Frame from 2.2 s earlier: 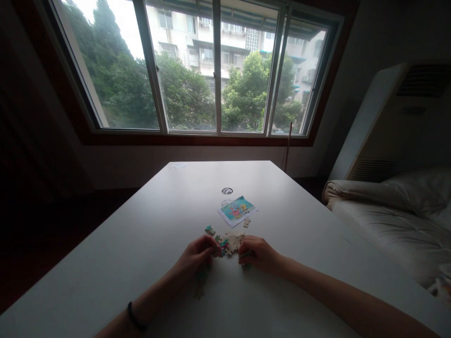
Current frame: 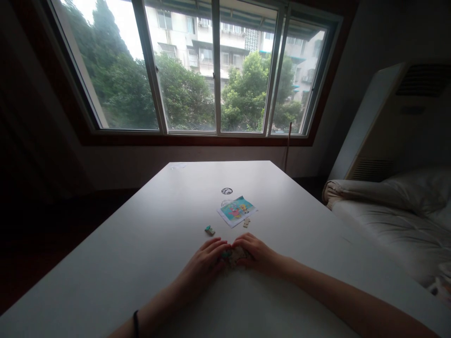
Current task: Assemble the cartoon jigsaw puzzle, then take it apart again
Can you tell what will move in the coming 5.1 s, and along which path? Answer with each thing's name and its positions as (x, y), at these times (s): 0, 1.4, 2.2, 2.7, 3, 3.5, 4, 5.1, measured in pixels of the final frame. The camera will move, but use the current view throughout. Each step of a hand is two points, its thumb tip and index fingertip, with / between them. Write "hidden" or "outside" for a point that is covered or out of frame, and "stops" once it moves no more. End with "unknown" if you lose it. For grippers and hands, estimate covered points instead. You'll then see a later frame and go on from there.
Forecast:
pile of loose jigsaw pieces: (232, 256) (238, 263) (237, 265) (237, 265) (237, 265) (236, 265) (235, 266) (231, 261)
left hand: (224, 263)/(232, 247) (226, 263)/(231, 266) (222, 259)/(228, 261) (223, 258)/(226, 264) (223, 258)/(224, 265) (221, 258)/(224, 263) (221, 258)/(226, 256) (226, 263)/(231, 262)
right hand: (239, 264)/(232, 249) (243, 241)/(237, 244) (244, 243)/(241, 249) (243, 244)/(240, 247) (244, 244)/(241, 248) (244, 245)/(240, 249) (239, 288)/(226, 261) (240, 258)/(229, 259)

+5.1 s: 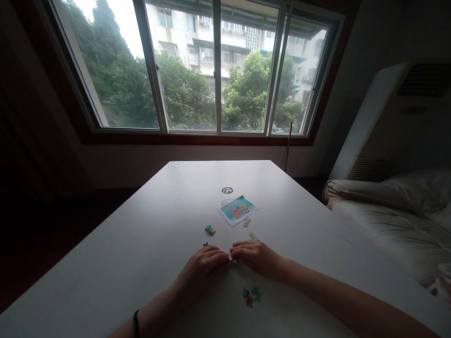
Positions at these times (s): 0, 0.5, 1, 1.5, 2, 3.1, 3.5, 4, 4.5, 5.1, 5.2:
left hand: (227, 263)/(232, 262) (223, 259)/(229, 261) (220, 256)/(222, 258) (219, 255)/(222, 255) (220, 256)/(224, 252) (223, 269)/(228, 246) (222, 264)/(230, 253) (221, 265)/(233, 248) (224, 266)/(231, 251) (225, 263)/(231, 260) (225, 262)/(231, 260)
right hand: (240, 258)/(230, 259) (241, 256)/(232, 258) (245, 251)/(235, 251) (245, 253)/(237, 255) (241, 249)/(240, 226) (242, 255)/(236, 252) (242, 255)/(242, 254) (240, 254)/(249, 258) (241, 251)/(247, 253) (240, 256)/(241, 256) (240, 257)/(241, 256)

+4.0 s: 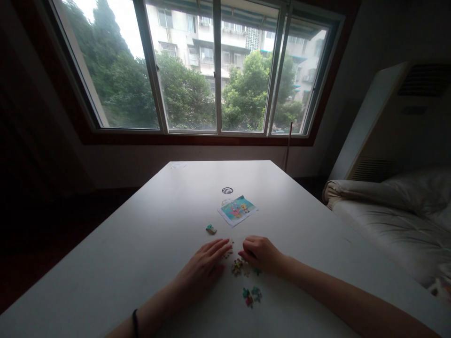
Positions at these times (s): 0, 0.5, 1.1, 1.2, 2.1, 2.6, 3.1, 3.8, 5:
left hand: (221, 264)/(234, 248) (224, 265)/(231, 251) (225, 262)/(231, 260) (225, 261)/(231, 259) (219, 259)/(225, 263) (219, 257)/(223, 260) (224, 259)/(230, 258) (227, 267)/(228, 270) (225, 262)/(228, 263)
right hand: (241, 253)/(249, 257) (241, 250)/(248, 252) (241, 256)/(242, 255) (241, 257)/(241, 255) (241, 257)/(241, 255) (241, 256)/(241, 256) (240, 263)/(238, 258) (239, 268)/(237, 267) (240, 261)/(240, 263)

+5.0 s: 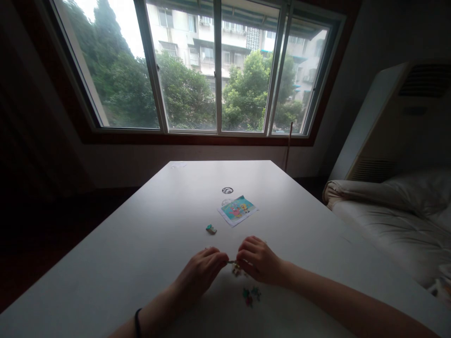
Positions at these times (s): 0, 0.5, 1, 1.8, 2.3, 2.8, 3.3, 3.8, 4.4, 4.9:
left hand: (225, 263)/(227, 264) (224, 262)/(230, 259) (225, 261)/(227, 263) (224, 264)/(228, 268) (224, 261)/(227, 264) (224, 259)/(227, 262) (226, 267)/(230, 271) (226, 268)/(230, 269) (225, 267)/(230, 268) (223, 257)/(228, 255)
right hand: (239, 262)/(239, 264) (239, 262)/(240, 263) (239, 262)/(240, 264) (238, 260)/(240, 261) (238, 262)/(241, 264) (239, 263)/(240, 264) (237, 262)/(235, 263) (235, 276)/(227, 260) (238, 266)/(235, 267) (239, 270)/(235, 270)

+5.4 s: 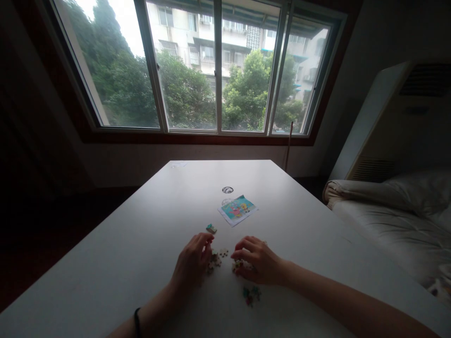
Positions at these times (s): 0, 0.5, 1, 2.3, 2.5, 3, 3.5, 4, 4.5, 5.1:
pile of loose jigsaw pieces: (227, 261) (227, 259) (238, 257) (239, 257) (236, 255) (231, 253) stops
left hand: (208, 244)/(214, 242) (219, 254)/(219, 243) (220, 259)/(224, 252) (209, 276)/(221, 263) (218, 266)/(221, 260) (218, 254)/(218, 260) (217, 251)/(215, 260) (217, 255)/(225, 249) (210, 252)/(213, 257) (224, 274)/(212, 287)
right hand: (237, 273)/(232, 259) (239, 256)/(235, 256) (244, 241)/(239, 238) (267, 275)/(252, 241) (251, 270)/(245, 245) (243, 256)/(240, 246) (244, 247)/(242, 248) (245, 240)/(241, 240) (247, 241)/(240, 236) (241, 263)/(250, 268)

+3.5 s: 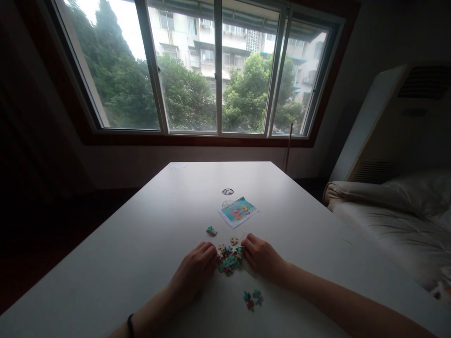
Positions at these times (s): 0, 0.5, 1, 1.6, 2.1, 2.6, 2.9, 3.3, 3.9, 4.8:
teal jigsaw section with tan back: hidden (252, 271) (252, 271) hidden hidden hidden hidden hidden (238, 255) (232, 266)
left hand: (218, 255)/(216, 263) (219, 258)/(227, 253) (211, 255)/(214, 261) (225, 277)/(214, 291) (213, 253)/(212, 264) (205, 246)/(210, 228) (209, 248)/(215, 235) (213, 248)/(219, 240) (225, 270)/(236, 257) (225, 274)/(231, 270)
right hand: (245, 250)/(243, 251) (246, 243)/(242, 243) (248, 244)/(241, 239) (242, 266)/(251, 272) (240, 266)/(242, 254) (243, 256)/(237, 249) (244, 257)/(234, 249) (250, 248)/(240, 241) (241, 250)/(243, 239) (237, 267)/(237, 251)

